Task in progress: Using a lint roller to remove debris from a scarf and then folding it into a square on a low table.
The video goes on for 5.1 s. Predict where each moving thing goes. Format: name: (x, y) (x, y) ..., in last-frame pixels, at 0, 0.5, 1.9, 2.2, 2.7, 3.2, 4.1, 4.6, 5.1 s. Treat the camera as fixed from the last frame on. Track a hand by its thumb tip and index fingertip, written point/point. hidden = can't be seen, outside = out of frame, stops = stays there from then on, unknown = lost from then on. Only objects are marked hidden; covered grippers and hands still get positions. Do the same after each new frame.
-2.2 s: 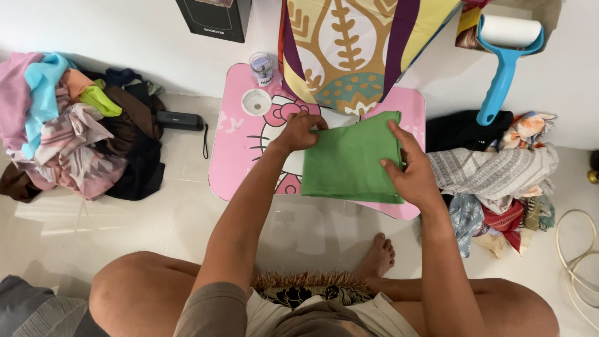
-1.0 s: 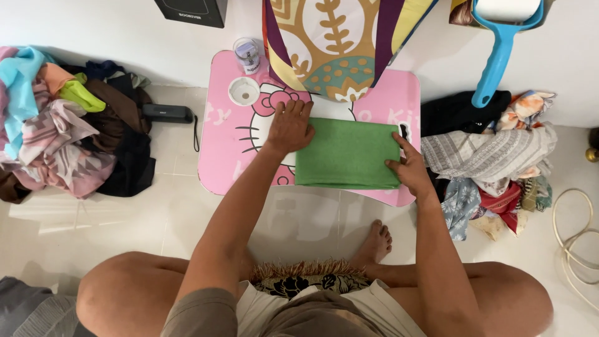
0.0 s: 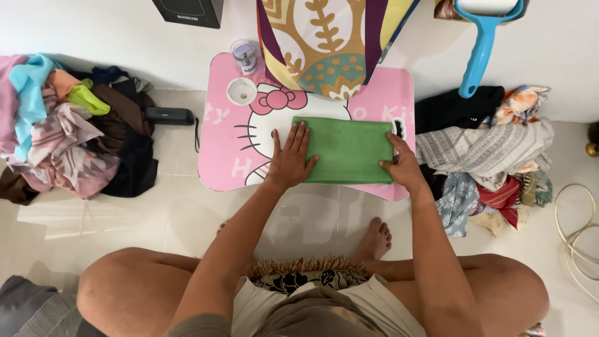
folded green scarf: (342, 151) (343, 152) (316, 146) (310, 146) stops
left hand: (318, 156)/(308, 130) (313, 150)/(309, 126) (289, 151)/(281, 127) (293, 152)/(281, 129) (287, 151)/(274, 129) (287, 150)/(274, 127) (285, 151)/(272, 128) (287, 154)/(275, 130) (286, 151)/(277, 127)
right hand: (381, 163)/(387, 134) (338, 154)/(344, 134) (322, 176)/(331, 150) (347, 184)/(357, 155) (370, 185)/(375, 180) (385, 231)/(380, 219) (368, 171)/(372, 161) (342, 190)/(354, 165) (319, 160)/(326, 139)

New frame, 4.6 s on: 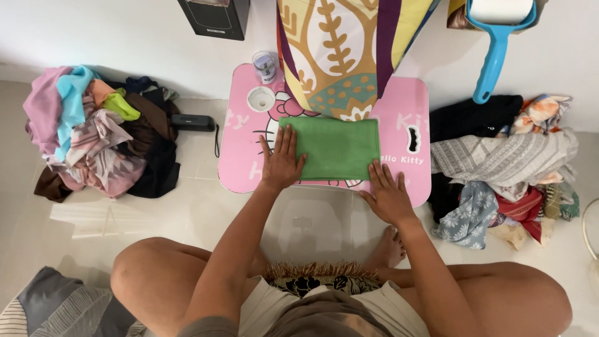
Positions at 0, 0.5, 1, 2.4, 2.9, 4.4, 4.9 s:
blue-handled lint roller: (498, 36) (498, 36) (498, 36) (498, 36) (498, 19) (355, 149) (323, 120)
left hand: (305, 155)/(293, 133) (304, 153)/(296, 130) (307, 150)/(298, 126) (276, 158)/(266, 141) (277, 158)/(270, 146) (288, 162)/(287, 134) (289, 160)/(290, 128)
right hand: (359, 191)/(370, 167) (337, 161)/(344, 141) (347, 144)/(358, 121) (500, 83)/(518, 71) (490, 59)/(498, 49) (385, 146)/(386, 143) (351, 122)/(353, 119)

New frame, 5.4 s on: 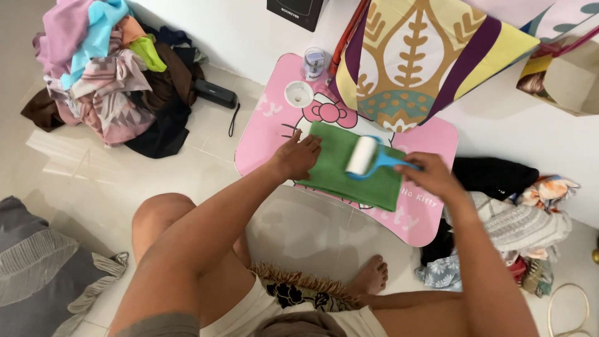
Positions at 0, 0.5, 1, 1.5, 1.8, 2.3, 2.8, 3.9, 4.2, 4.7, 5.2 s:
blue-handled lint roller: (379, 159) (386, 187) (351, 143) (415, 165) (356, 162) (403, 189) (350, 137) (370, 176) (408, 194) (356, 178) (395, 170)
left hand: (306, 178)/(316, 149) (305, 179)/(312, 149) (306, 173)/(316, 141) (305, 174)/(316, 140) (305, 175)/(314, 141) (306, 176)/(312, 141) (308, 163)/(314, 136) (304, 173)/(310, 154) (304, 175)/(310, 155) (302, 174)/(309, 153) (308, 161)/(313, 147)
right hand: (400, 172)/(400, 166) (406, 197)/(406, 193) (370, 151)/(370, 147) (435, 172)/(435, 172) (377, 172)/(378, 166) (424, 195)/(424, 193) (368, 141)/(370, 141) (386, 182)/(388, 181) (424, 200)/(428, 200) (373, 185)/(376, 181) (415, 177)/(417, 176)

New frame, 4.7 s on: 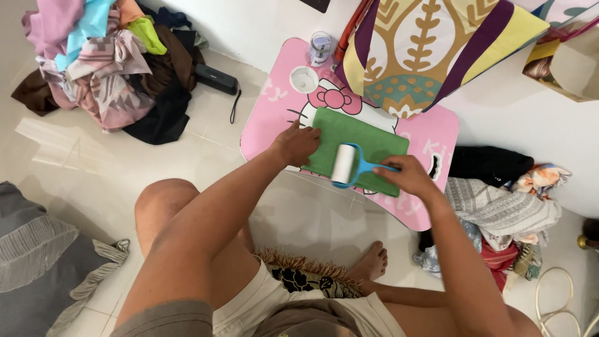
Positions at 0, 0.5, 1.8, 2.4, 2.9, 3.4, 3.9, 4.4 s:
blue-handled lint roller: (360, 166) (399, 158) (354, 163) (380, 165) (402, 182) (354, 162) (400, 178) (329, 154)
left hand: (305, 161)/(312, 141) (311, 148)/(316, 134) (304, 158)/(312, 141) (305, 162)/(312, 142) (305, 165)/(311, 143) (298, 169)/(300, 164) (297, 190)/(309, 178) (296, 197)/(312, 182)
right hand: (378, 172)/(380, 168) (419, 165)/(420, 163) (374, 170)/(375, 167) (399, 173)/(400, 171) (421, 189)/(421, 188) (374, 169)/(375, 167) (416, 187)/(415, 186) (335, 164)/(336, 162)

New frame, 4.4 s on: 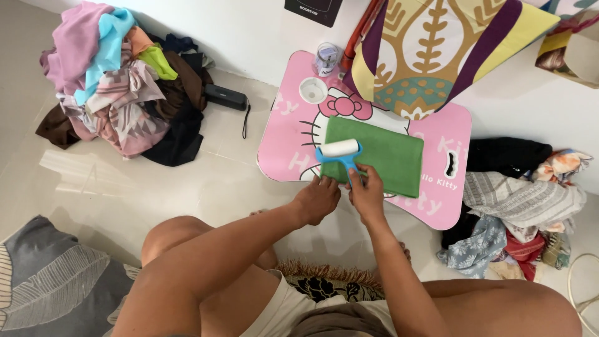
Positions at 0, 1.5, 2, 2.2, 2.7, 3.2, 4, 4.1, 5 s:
blue-handled lint roller: (345, 160) (412, 143) (363, 145) (362, 150) (406, 165) (396, 177) (376, 170) (401, 177) (402, 156)
left hand: (315, 205)/(329, 189) (317, 140)/(324, 133) (320, 150)/(322, 144) (318, 158)/(322, 144) (321, 161)/(326, 149) (319, 169)/(325, 150) (319, 170)/(323, 150) (319, 170)/(322, 150) (318, 155)/(321, 135)
right hand: (353, 170)/(353, 167) (427, 147)/(427, 143) (382, 150)/(380, 145) (379, 155)/(377, 149) (423, 172)/(422, 165) (413, 182)/(412, 176) (393, 175)/(392, 168) (418, 182)/(417, 176) (418, 161)/(417, 156)

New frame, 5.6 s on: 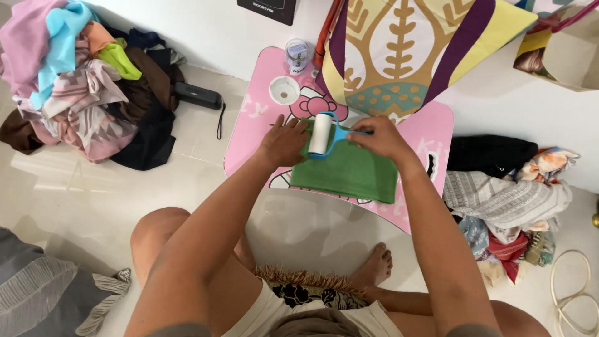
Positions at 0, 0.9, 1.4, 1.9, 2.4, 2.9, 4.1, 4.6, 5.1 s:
blue-handled lint roller: (337, 134) (347, 153) (335, 199) (344, 177) (409, 196) (351, 178) (407, 172) (346, 139) (413, 165)
left hand: (300, 160)/(304, 136) (296, 171)/(300, 150) (295, 173)/(299, 151) (298, 176)/(301, 150) (299, 176)/(300, 148) (298, 176)/(300, 148) (298, 150)/(298, 147) (299, 161)/(304, 136) (302, 162)/(308, 143)
right hand: (355, 141)/(354, 135) (354, 167)/(356, 161) (341, 216)/(342, 208) (358, 186)/(359, 178) (427, 205)/(425, 199) (367, 185)/(366, 177) (424, 176)/(424, 171) (362, 146)/(362, 140) (425, 176)/(426, 174)

